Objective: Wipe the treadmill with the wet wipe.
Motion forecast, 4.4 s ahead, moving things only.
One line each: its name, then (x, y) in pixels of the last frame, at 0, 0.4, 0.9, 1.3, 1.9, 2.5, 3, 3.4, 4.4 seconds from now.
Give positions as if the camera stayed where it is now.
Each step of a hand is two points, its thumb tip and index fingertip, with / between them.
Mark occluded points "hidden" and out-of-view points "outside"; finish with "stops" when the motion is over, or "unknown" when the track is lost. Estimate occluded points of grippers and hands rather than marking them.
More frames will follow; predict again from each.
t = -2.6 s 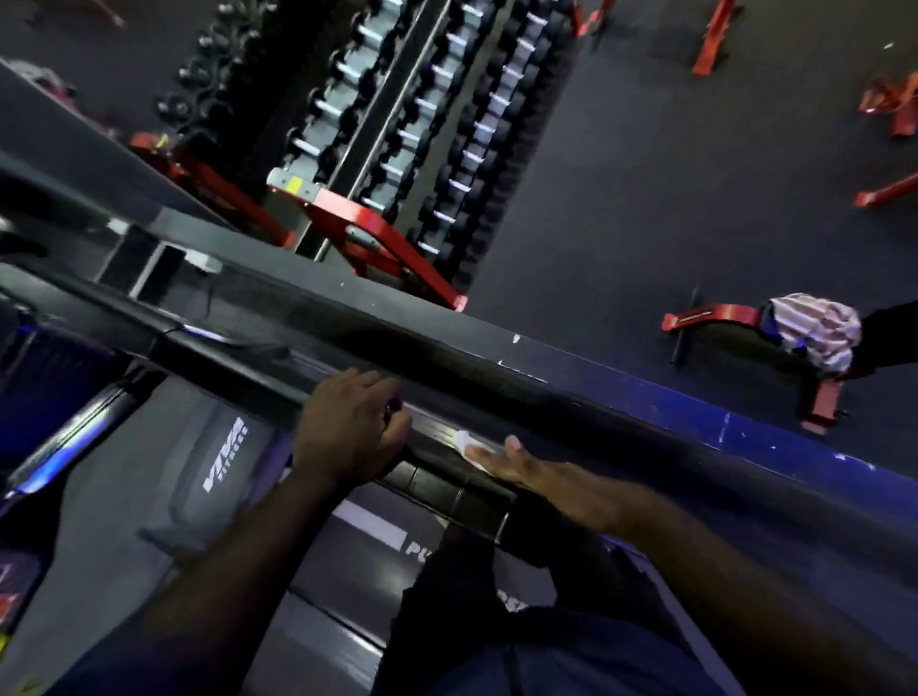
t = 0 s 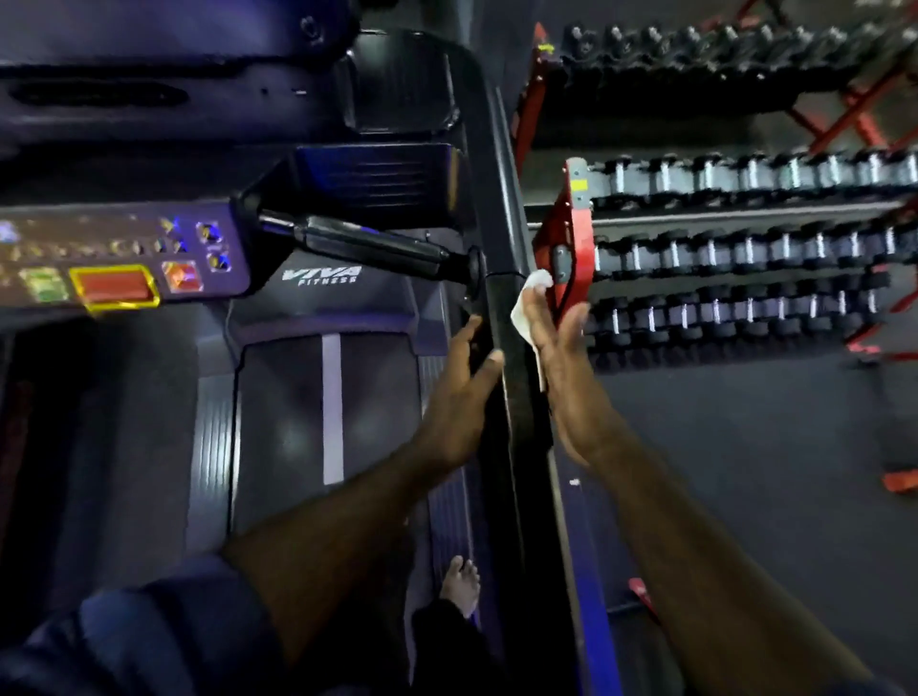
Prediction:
white wet wipe: hidden (466, 330) (478, 358) (480, 418) (500, 448) outside outside outside (588, 639)
left hand: (495, 355)/(469, 327) (409, 415)/(478, 425) (379, 446)/(446, 462) (416, 474)/(483, 484) (395, 544)/(477, 536) (411, 652)/(488, 642) (479, 678)/(527, 690) (626, 694)/(576, 684) (603, 629)/(594, 654)

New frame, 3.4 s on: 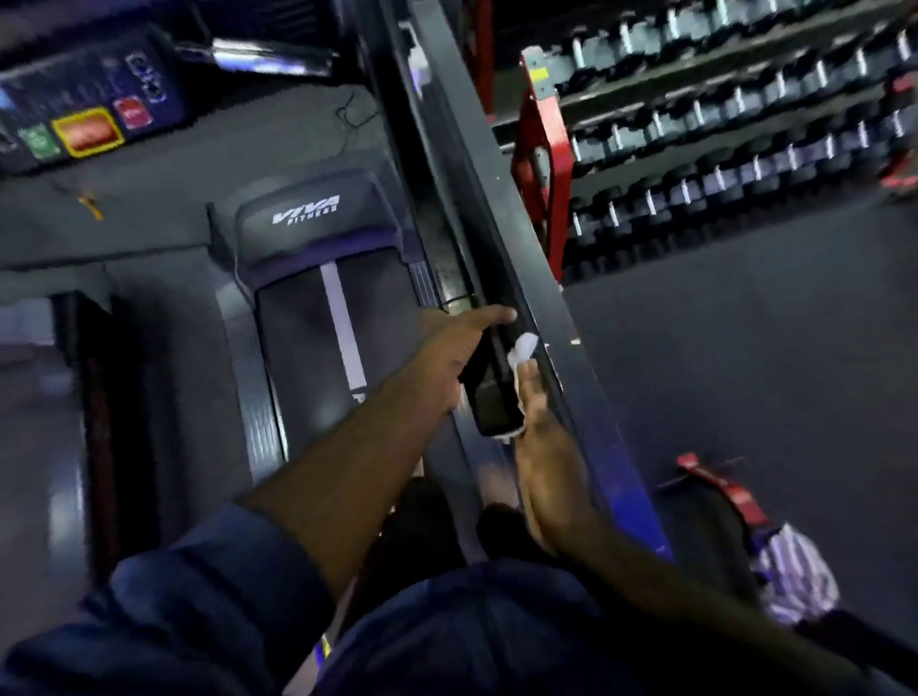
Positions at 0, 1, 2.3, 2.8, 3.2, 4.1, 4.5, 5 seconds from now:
white wet wipe: (522, 353) (484, 292) hidden (338, 11) (97, 9) outside outside outside
left hand: (513, 312)/(478, 322) (473, 257)/(485, 295) (345, 59)/(381, 101) (289, 27)/(287, 28) outside outside outside outside
right hand: (508, 395)/(498, 366) (549, 240)/(464, 302) (389, 50)/(392, 124) (339, 2)/outside outside outside outside outside

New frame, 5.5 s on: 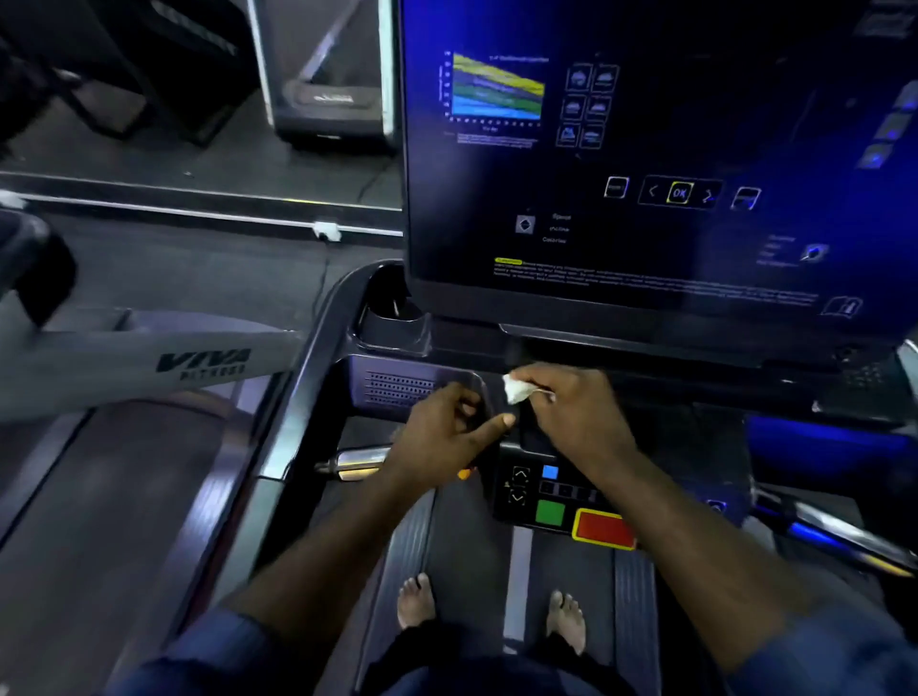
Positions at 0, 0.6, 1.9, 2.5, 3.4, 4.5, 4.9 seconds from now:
white wet wipe: (521, 389) (490, 374) (613, 405) (652, 451) (704, 454) (683, 464) (630, 445)
left hand: (511, 421)/(478, 405) (487, 413)/(466, 377) (526, 465)/(502, 379) (545, 455)/(550, 399) (616, 472)/(592, 407) (614, 461)/(591, 404) (617, 431)/(582, 415)
right hand: (537, 392)/(512, 378) (474, 406)/(467, 386) (565, 405)/(611, 406) (610, 492)/(650, 432) (649, 479)/(721, 438) (625, 506)/(692, 451) (599, 494)/(629, 439)

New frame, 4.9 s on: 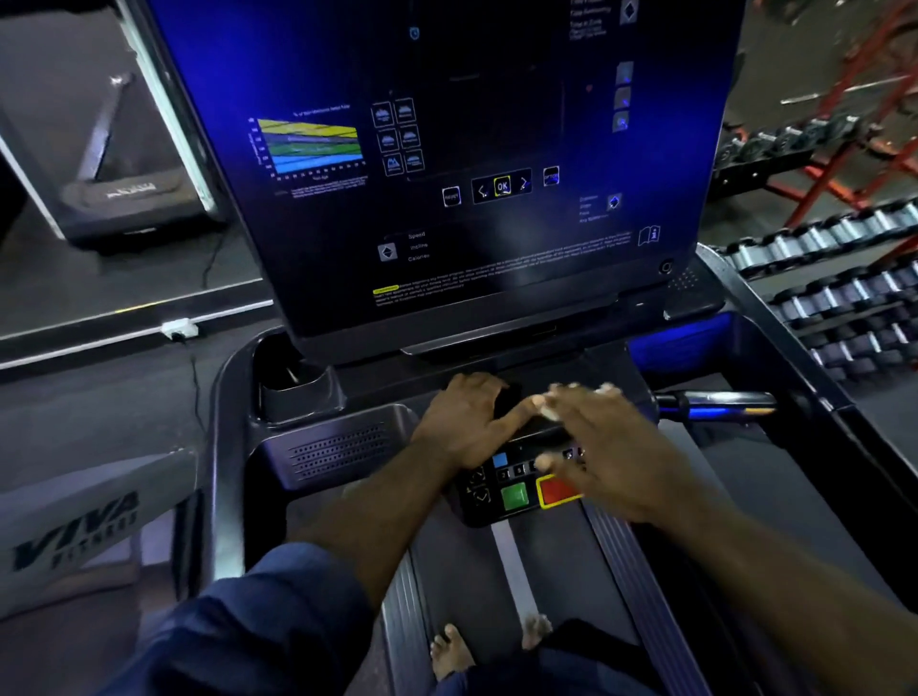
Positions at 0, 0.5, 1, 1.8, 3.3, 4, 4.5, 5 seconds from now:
white wet wipe: (551, 406) (618, 355) (530, 390) (409, 453) (192, 482) (186, 536) (197, 479) (201, 409)
left hand: (536, 399)/(505, 399) (547, 416)/(506, 384) (481, 423)/(433, 409) (312, 488)/(311, 487) (241, 595)/(123, 600) (166, 584)/(161, 553) (139, 498)/(177, 487) (132, 442)/(185, 446)
right hand: (544, 459)/(548, 402) (586, 381)/(625, 347) (515, 432)/(516, 368) (422, 446)/(393, 459) (166, 580)/(183, 574) (208, 589)/(182, 561) (207, 509)/(191, 487) (228, 431)/(193, 423)

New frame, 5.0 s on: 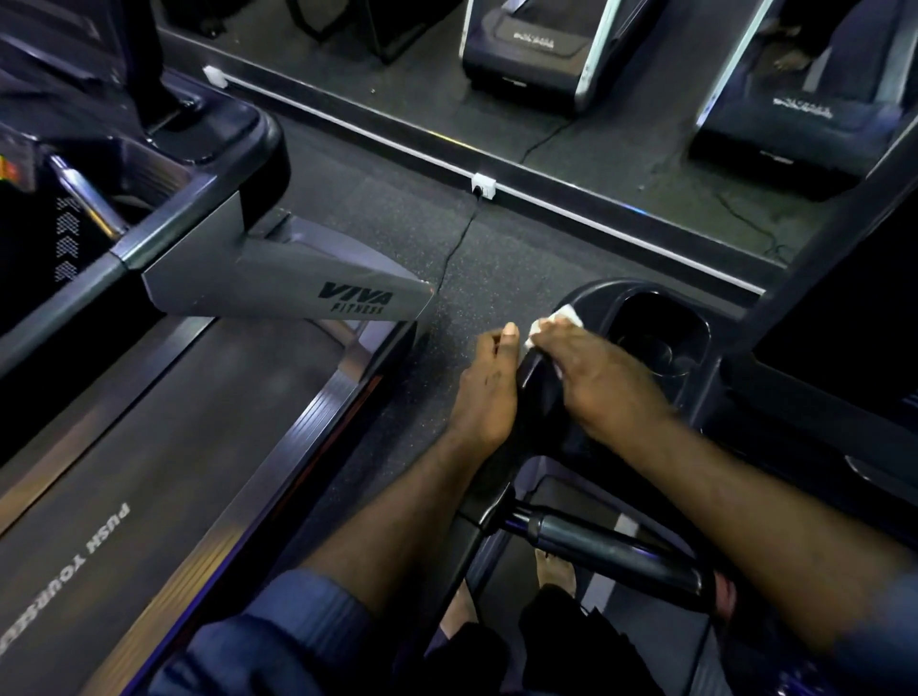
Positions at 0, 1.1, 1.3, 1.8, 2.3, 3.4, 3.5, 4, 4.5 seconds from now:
white wet wipe: (556, 321) (597, 279) (551, 325) (556, 326) (574, 312) (584, 468) (597, 486) (547, 461) (564, 421)
left hand: (512, 321)/(524, 345) (537, 347)/(541, 374) (541, 347)/(545, 368) (543, 348)/(542, 372) (545, 349)/(543, 373) (576, 492)/(511, 395) (573, 493)/(509, 396) (544, 476)/(504, 399) (569, 487)/(558, 412)
right hand: (562, 360)/(539, 327) (598, 294)/(621, 267) (559, 376)/(571, 317) (561, 368)/(572, 312) (573, 352)/(586, 303) (640, 493)/(601, 458) (641, 487)/(600, 460) (597, 501)/(552, 436) (635, 457)/(587, 436)

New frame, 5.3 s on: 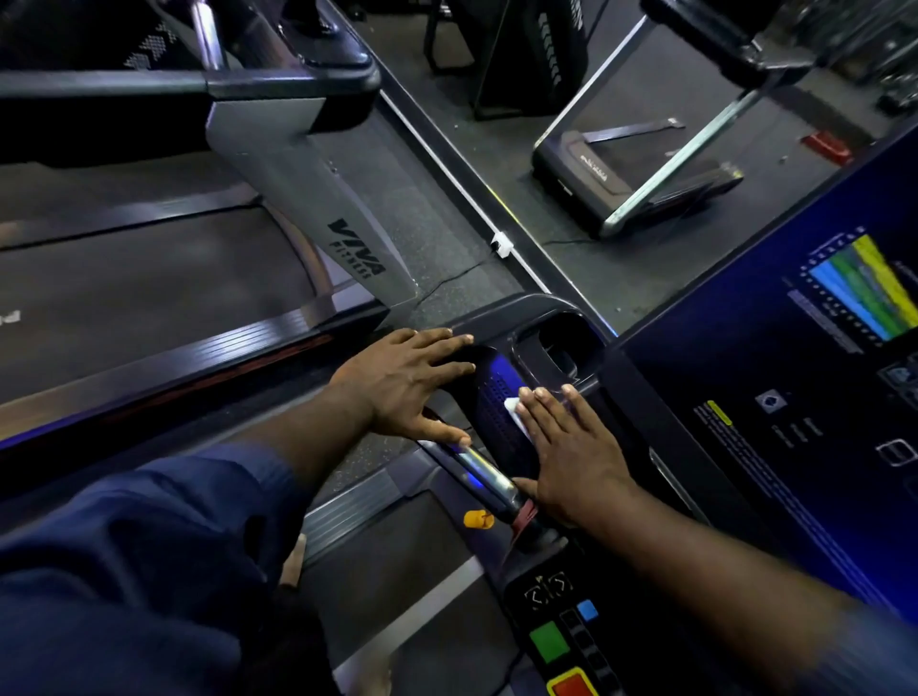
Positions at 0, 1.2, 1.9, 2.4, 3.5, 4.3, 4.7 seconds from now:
white wet wipe: (515, 412) hidden (541, 460) (551, 506) (482, 483) hidden hidden
left hand: (469, 438)/(475, 356) (468, 480)/(470, 389) (498, 518)/(457, 456) (504, 521)/(458, 460) (420, 451)/(477, 357) (435, 356)/(443, 340) (440, 351)/(442, 342)
right hand: (500, 457)/(516, 381) (552, 498)/(542, 503) (575, 470)/(531, 455) (581, 517)/(553, 504) (476, 488)/(490, 452) (418, 432)/(437, 425) (434, 440)/(452, 423)

